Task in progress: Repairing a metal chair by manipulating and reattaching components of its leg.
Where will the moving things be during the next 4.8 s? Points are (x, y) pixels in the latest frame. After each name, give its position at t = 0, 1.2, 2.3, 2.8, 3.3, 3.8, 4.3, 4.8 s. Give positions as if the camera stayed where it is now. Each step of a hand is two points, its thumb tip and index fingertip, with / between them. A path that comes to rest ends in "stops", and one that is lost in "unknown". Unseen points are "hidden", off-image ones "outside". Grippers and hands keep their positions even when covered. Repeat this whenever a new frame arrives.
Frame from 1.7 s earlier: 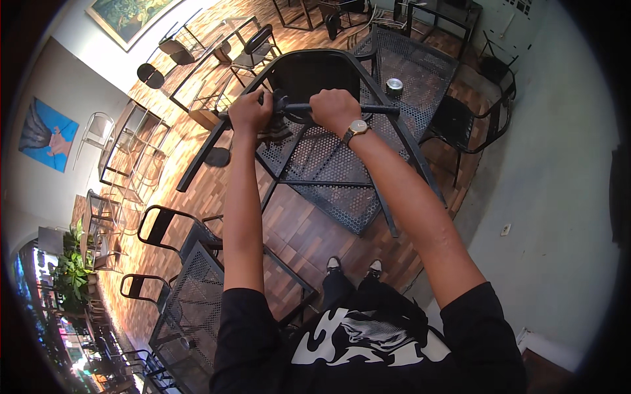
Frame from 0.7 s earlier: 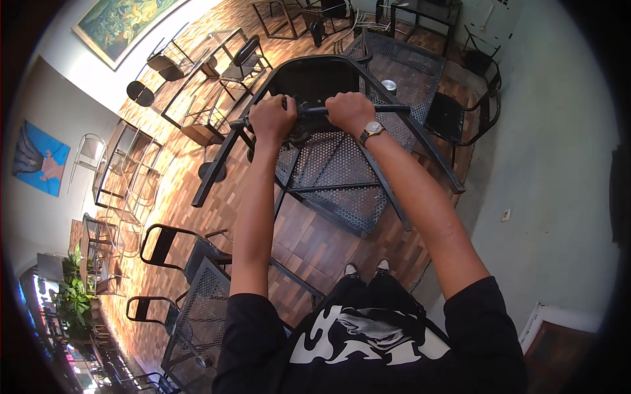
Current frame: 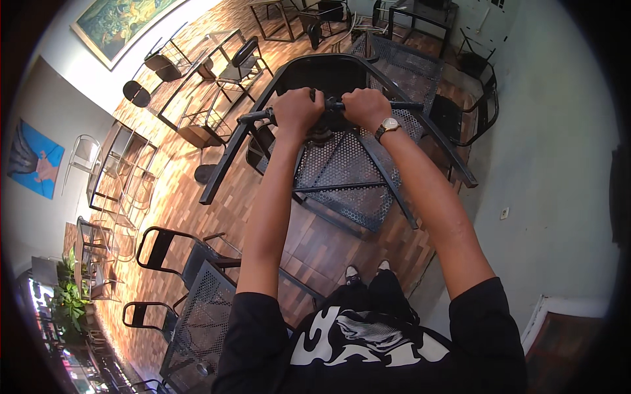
dark plaid cloth: (319, 118) (288, 119) (306, 113) (312, 114) (329, 108) (309, 115) (328, 110) (315, 133)
left hand: (318, 91)/(309, 98) (287, 95)/(276, 104) (302, 93)/(291, 96) (311, 91)/(298, 95) (327, 92)/(313, 96) (305, 93)/(292, 96) (330, 92)/(316, 97) (322, 95)/(307, 103)

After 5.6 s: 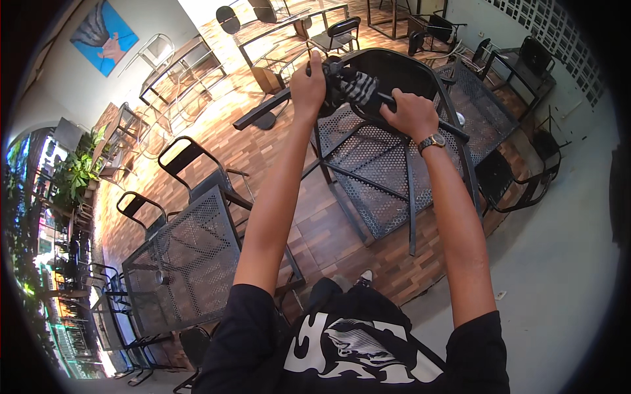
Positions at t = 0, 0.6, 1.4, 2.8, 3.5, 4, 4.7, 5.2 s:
black metal chair: (379, 114) (376, 115) (392, 117) (383, 118) (383, 100) (380, 107) (393, 123) (385, 114)
dark plaid cloth: (347, 87) (284, 99) (318, 149) (366, 162) (390, 119) (414, 187) (398, 271) (342, 266)
left hand: (317, 52)/(316, 75) (261, 61)/(257, 67) (316, 143)/(323, 132) (365, 152)/(357, 134) (398, 93)/(402, 93) (426, 163)/(445, 175) (398, 269)/(439, 272) (365, 208)/(386, 202)
right hand: (385, 106)/(400, 103) (351, 92)/(360, 75) (402, 114)/(405, 99) (383, 132)/(402, 109) (405, 94)/(401, 98) (403, 182)/(436, 181) (397, 268)/(411, 276) (336, 277)/(347, 281)

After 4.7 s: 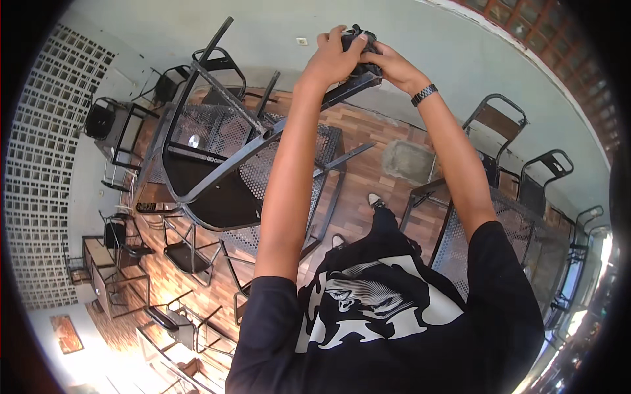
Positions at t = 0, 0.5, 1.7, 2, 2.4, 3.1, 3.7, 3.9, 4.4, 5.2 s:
black metal chair: (242, 148) (238, 152) (232, 133) (234, 132) (233, 133) (233, 132) (242, 128) (245, 131) stops
dark plaid cloth: (362, 52) (391, 97) (371, 67) (368, 61) (349, 57) (345, 48) (346, 41) (346, 35) (341, 33) (320, 49)
left hand: (363, 38)/(341, 30) (341, 94)/(319, 103) (335, 53)/(325, 75) (330, 49)/(319, 71) (324, 40)/(314, 61) (318, 39)/(312, 61) (309, 40)/(305, 56) (300, 45)/(295, 51) (289, 53)/(285, 53) (294, 48)/(291, 54)
right hand: (361, 53)/(356, 49) (402, 90)/(397, 85) (374, 53)/(383, 56) (366, 47)/(376, 49) (354, 42)/(365, 45) (347, 44)/(359, 37) (342, 46)/(349, 29) (340, 39)/(347, 24) (336, 38)/(341, 21) (319, 57)/(322, 39)

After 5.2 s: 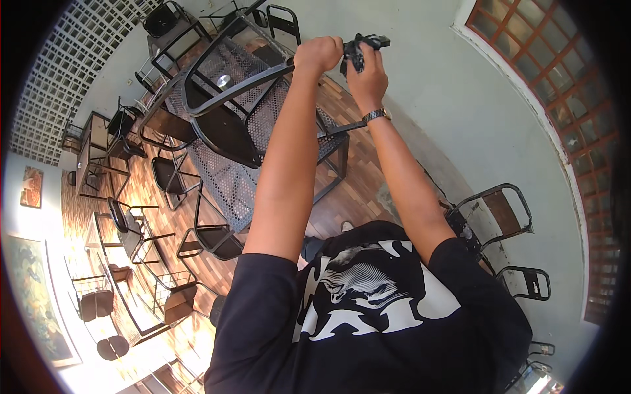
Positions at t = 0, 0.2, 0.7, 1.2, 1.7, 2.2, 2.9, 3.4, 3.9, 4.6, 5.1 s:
dark plaid cloth: (356, 52) (369, 52) (368, 51) (347, 58) (348, 59) (331, 68) (332, 72) (325, 70) stops
left hand: (336, 42)/(333, 46) (339, 44)/(335, 49) (329, 49)/(323, 38) (290, 75)/(279, 71) (292, 72)/(281, 70) (294, 73)/(285, 70) (303, 72)/(296, 68) (300, 74)/(294, 68) (301, 74)/(296, 68) (299, 72)/(298, 68) (305, 72)/(299, 68)
right hand: (352, 59)/(362, 45) (358, 58)/(370, 44) (361, 54)/(375, 42) (346, 54)/(354, 46) (347, 54)/(354, 46) (333, 62)/(338, 53) (343, 55)/(354, 55) (326, 59)/(346, 55) stops

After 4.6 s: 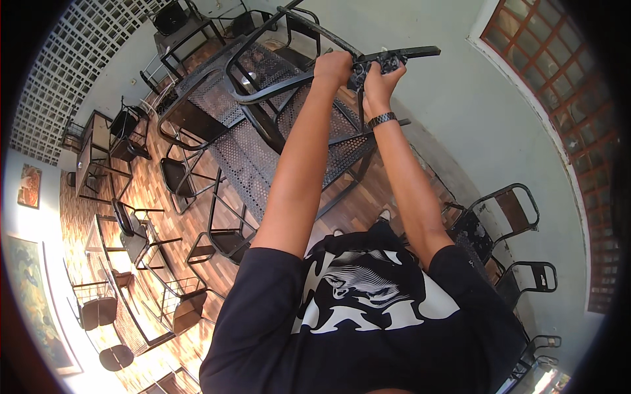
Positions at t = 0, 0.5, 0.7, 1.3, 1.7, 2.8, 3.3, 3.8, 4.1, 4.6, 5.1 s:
black metal chair: (294, 89) (294, 89) (295, 90) (294, 90) (296, 90) (312, 83) (312, 85) (309, 85) (302, 89) (294, 88) (293, 86)
dark plaid cloth: (372, 69) (373, 70) (375, 69) (396, 62) (385, 57) (374, 62) (374, 61) (363, 66) (355, 66) (340, 67) (344, 70)
left hand: (345, 73)/(343, 68) (350, 73)/(343, 69) (350, 72)/(344, 68) (352, 74)/(344, 70) (352, 76)/(345, 73) (369, 61)/(353, 42) (376, 63)/(364, 55) (366, 67)/(349, 56) (357, 68)/(341, 56) (337, 68)/(321, 58) (344, 68)/(330, 58)
right hand: (374, 63)/(393, 58) (377, 63)/(392, 60) (379, 62)/(393, 58) (393, 54)/(407, 48) (381, 52)/(383, 45) (380, 26)/(368, 38) (395, 46)/(401, 54) (396, 45)/(401, 55) (390, 45)/(395, 53) (376, 49)/(379, 57) (377, 49)/(381, 58)

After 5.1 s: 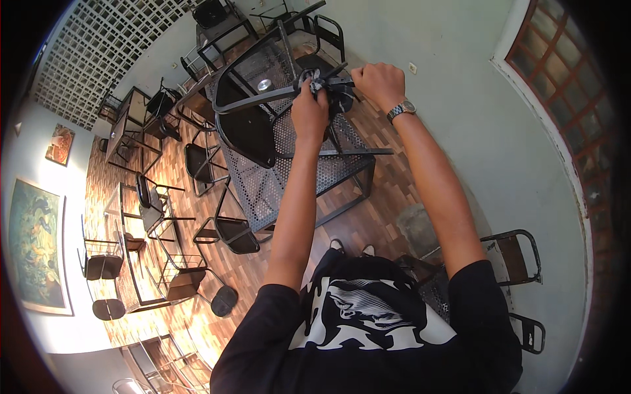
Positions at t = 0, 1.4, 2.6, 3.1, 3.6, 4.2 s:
dark plaid cloth: (325, 91) (330, 86) (337, 89) (345, 90) (343, 89) (369, 62)
left hand: (324, 89)/(313, 78) (335, 51)/(320, 60) (338, 54)/(330, 68) (346, 54)/(339, 67) (349, 56)/(338, 67) (337, 26)/(360, 30)
right hand: (362, 69)/(369, 78) (364, 71)/(372, 80) (364, 71)/(372, 81) (363, 71)/(371, 82) (362, 71)/(371, 80) (371, 51)/(382, 34)

